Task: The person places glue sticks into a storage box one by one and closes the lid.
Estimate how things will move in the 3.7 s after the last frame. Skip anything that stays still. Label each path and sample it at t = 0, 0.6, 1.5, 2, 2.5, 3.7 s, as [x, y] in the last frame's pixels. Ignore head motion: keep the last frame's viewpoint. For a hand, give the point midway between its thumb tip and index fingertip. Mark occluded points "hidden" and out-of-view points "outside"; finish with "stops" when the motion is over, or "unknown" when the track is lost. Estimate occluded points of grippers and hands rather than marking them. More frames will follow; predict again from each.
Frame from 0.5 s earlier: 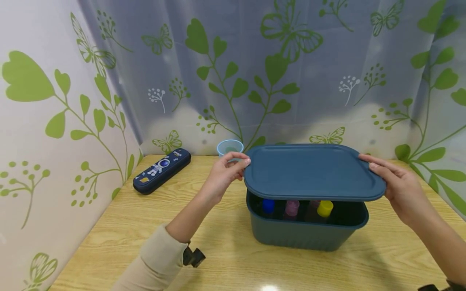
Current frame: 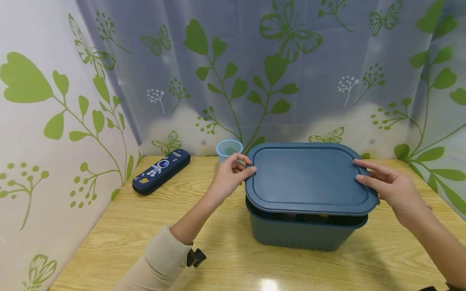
dark blue storage box lid: [309, 177] [307, 186] [305, 191] stops
left hand: [252, 166] [259, 175] [258, 179] stops
right hand: [349, 168] [342, 174] [333, 182] stops

